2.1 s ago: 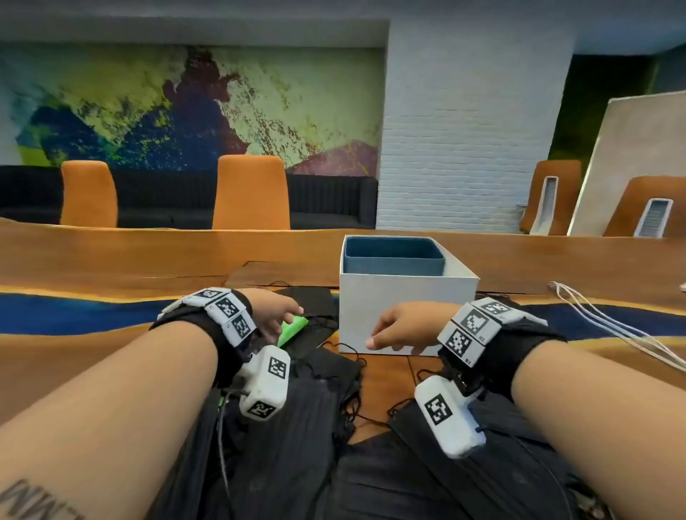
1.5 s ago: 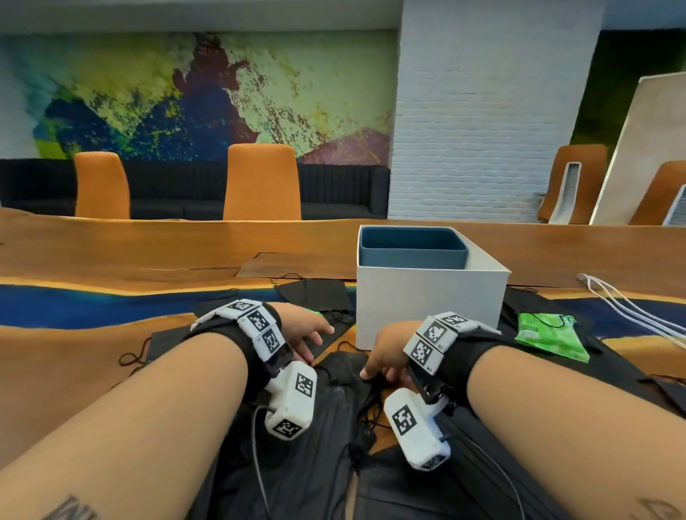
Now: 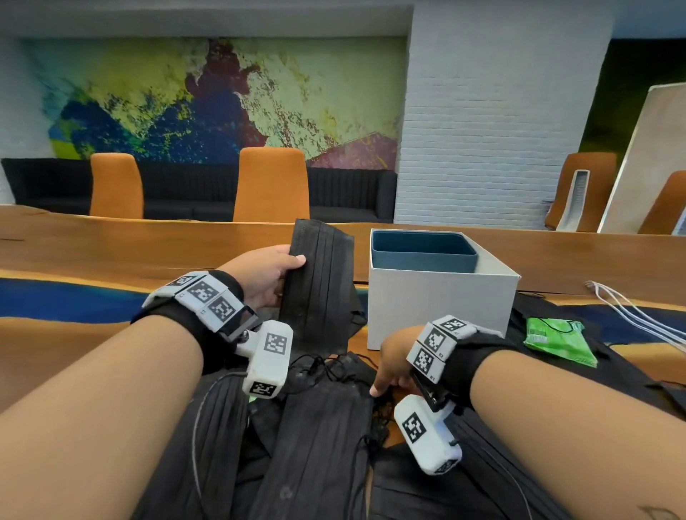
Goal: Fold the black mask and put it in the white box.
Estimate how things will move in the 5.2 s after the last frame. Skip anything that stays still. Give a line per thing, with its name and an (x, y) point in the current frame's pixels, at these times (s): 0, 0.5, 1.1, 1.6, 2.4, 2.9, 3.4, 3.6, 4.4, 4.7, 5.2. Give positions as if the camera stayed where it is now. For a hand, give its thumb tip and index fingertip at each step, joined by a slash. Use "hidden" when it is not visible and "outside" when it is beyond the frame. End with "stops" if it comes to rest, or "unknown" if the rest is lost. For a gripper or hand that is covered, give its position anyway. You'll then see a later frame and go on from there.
black face mask stack: (318, 287) (320, 279) (335, 249) (366, 253) (403, 274) (311, 268) (310, 264) (299, 267) (383, 285) (378, 294) (411, 321)
black face mask: (348, 372) (371, 321) (450, 265) (417, 262) hidden hidden hidden hidden hidden hidden hidden
black face mask: (316, 450) (316, 450) (316, 450) (316, 450) (316, 450) (316, 450) (316, 450) (343, 403) (466, 321) (435, 322) hidden
left hand: (303, 258)/(320, 259) (304, 251)/(321, 253) (319, 226)/(334, 226) (349, 220)/(377, 218) (401, 276)/(408, 261) (300, 274)/(314, 259) (299, 271)/(311, 242) (287, 274)/(297, 246) (362, 286)/(378, 255) (356, 288)/(373, 259) (389, 271)/(408, 295)
right hand: (368, 390)/(390, 381) (387, 312)/(394, 307) (468, 195)/(478, 186) (440, 191)/(450, 186) (433, 206)/(440, 207) (353, 362)/(369, 372) (356, 378)/(358, 375) (381, 337)/(382, 335) (436, 244)/(426, 246) (430, 254)/(421, 250) (432, 263)/(441, 266)

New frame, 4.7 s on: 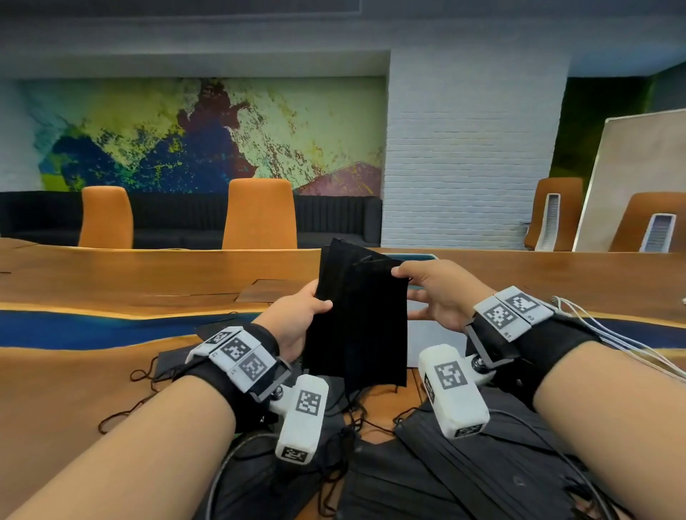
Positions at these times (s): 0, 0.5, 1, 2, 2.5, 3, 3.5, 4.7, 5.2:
black face mask stack: (348, 311) (378, 333) (379, 358) (374, 372) (374, 369) (354, 272) (371, 238) (429, 240) (400, 230)
left hand: (329, 306)/(344, 280) (356, 290)/(375, 311) (370, 332)/(378, 277) (385, 335)/(390, 301) (368, 347)/(375, 328) (320, 248)/(345, 246) (343, 240)/(355, 241) (364, 294)/(355, 269) (357, 284)/(357, 281)
right hand: (391, 274)/(384, 271) (395, 282)/(402, 284) (378, 319)/(372, 317) (365, 360)/(357, 346) (368, 393)/(367, 370) (392, 325)/(395, 328) (419, 278)/(409, 276) (470, 229)/(469, 224) (437, 220)/(431, 221)

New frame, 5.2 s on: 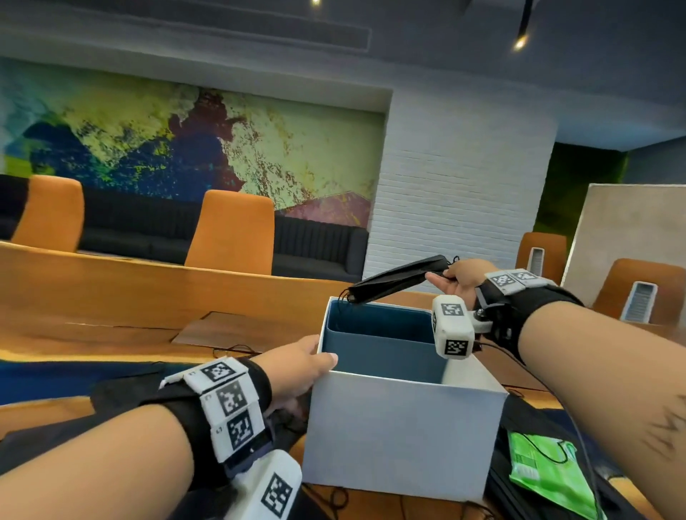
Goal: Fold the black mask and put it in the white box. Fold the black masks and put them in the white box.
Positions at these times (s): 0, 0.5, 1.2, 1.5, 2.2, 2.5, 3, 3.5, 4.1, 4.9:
black face mask stack: (398, 279) (395, 323) hidden hidden hidden hidden hidden hidden hidden hidden
black face mask stack: hidden hidden hidden outside outside outside (254, 431) (305, 479) (313, 423) (334, 481)
black face mask: hidden hidden hidden hidden outside outside (335, 481) outside hidden hidden
left hand: (333, 354)/(334, 346) (333, 353)/(332, 342) (340, 351)/(331, 349) (334, 392)/(323, 386) outside outside (206, 416)/(236, 410) (286, 450)/(298, 441) (300, 408)/(296, 383) outside/(319, 490)
right hand: (446, 272)/(439, 273) (421, 315)/(411, 309) (449, 282)/(453, 303) (473, 305)/(462, 332) (301, 499)/outside outside (360, 417)/(354, 392) (401, 415)/(393, 417) (335, 501)/(325, 445) outside

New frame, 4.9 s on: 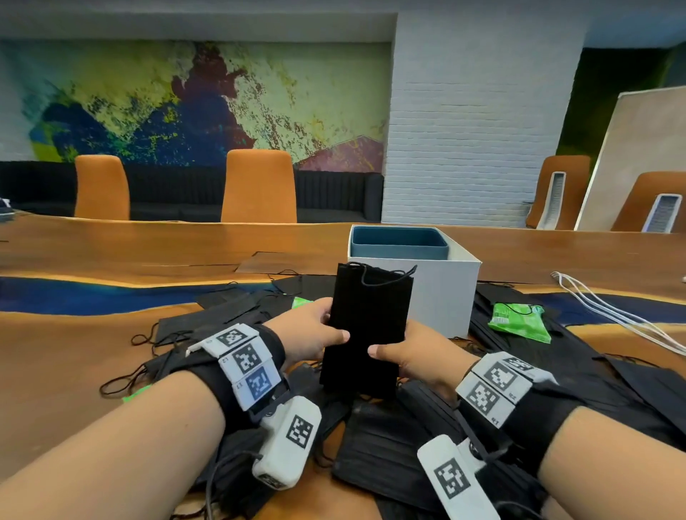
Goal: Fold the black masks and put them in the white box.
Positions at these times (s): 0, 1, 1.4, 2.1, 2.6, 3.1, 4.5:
black face mask stack: (367, 327) (322, 292) (333, 280) (341, 310) (338, 332) (330, 348) (241, 289)
black face mask: (188, 428) (188, 428) (196, 381) (285, 334) hidden hidden hidden
left hand: (347, 334)/(357, 313) (190, 372)/(174, 365) (206, 324)/(206, 325) (292, 262)/(315, 265) (343, 304)/(351, 286) (322, 360)/(336, 337) (229, 275)/(243, 271)
right hand: (365, 350)/(364, 330) (331, 303)/(324, 290) (341, 293)/(332, 283) (352, 320)/(338, 310) (332, 346)/(335, 317) (320, 370)/(322, 340) (313, 394)/(340, 380)

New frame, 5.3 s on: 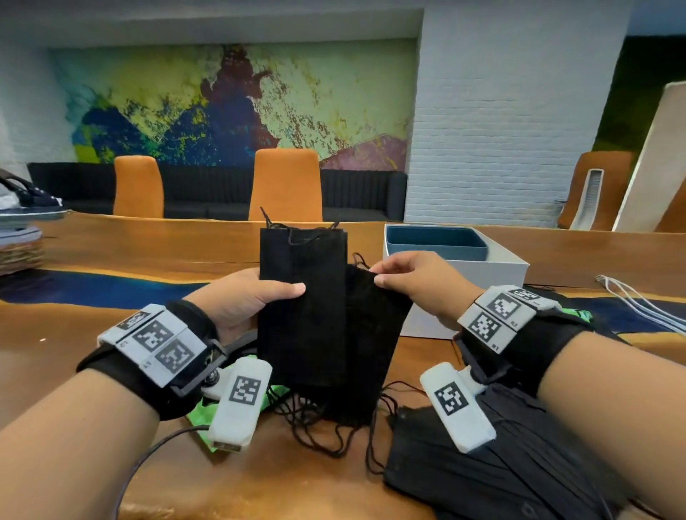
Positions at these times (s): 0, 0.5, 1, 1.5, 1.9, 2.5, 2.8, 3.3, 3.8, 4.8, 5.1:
black face mask stack: (303, 306) (370, 326) (367, 340) (362, 343) (358, 350) (360, 340) (359, 335) (351, 331) (342, 283) (409, 246) (400, 259)
black face mask: (370, 338) (449, 324) hidden hidden hidden hidden hidden hidden hidden hidden hidden
left hand: (302, 289)/(316, 289) (364, 319)/(374, 302) (365, 312)/(341, 271) (370, 305)/(373, 295) (373, 317)/(375, 295) (373, 313)/(370, 284) (377, 318)/(373, 297) (362, 302)/(362, 283) (350, 257)/(346, 245) (366, 241)/(369, 230) (359, 251)/(359, 240)
right hand: (375, 278)/(366, 277) (400, 265)/(390, 263) (422, 269)/(387, 289) (369, 311)/(375, 302) (357, 334)/(360, 311) (361, 325)/(369, 301) (357, 327)/(365, 301) (373, 320)/(369, 309) (385, 298)/(383, 296) (461, 263)/(454, 254) (451, 264)/(443, 260)

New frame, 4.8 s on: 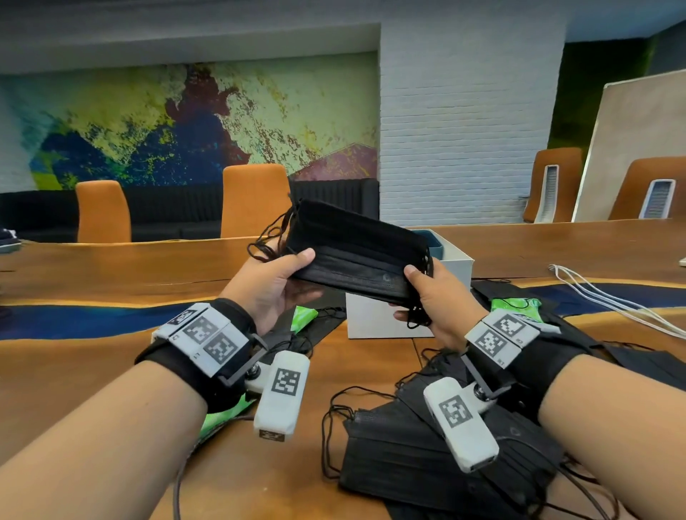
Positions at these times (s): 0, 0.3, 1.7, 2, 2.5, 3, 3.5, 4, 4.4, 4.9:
black face mask stack: (356, 253) (350, 266) (415, 195) (410, 209) (390, 230) (398, 247) hidden hidden hidden hidden
left hand: (313, 252)/(315, 241) (309, 261)/(310, 251) (352, 247)/(335, 246) (359, 261)/(357, 259) (359, 262)/(353, 258) (358, 262)/(351, 258) (357, 261)/(357, 261) (354, 260)/(356, 266) (382, 290)/(364, 301) (384, 396)/(366, 396)
right hand: (405, 265)/(400, 257) (396, 267)/(392, 264) (460, 195)/(456, 194) (450, 197)/(448, 192) (418, 216)/(416, 212) (409, 231)/(413, 230) (422, 189)/(428, 195) (435, 178)/(436, 186) (471, 317)/(477, 326) (466, 392)/(477, 388)

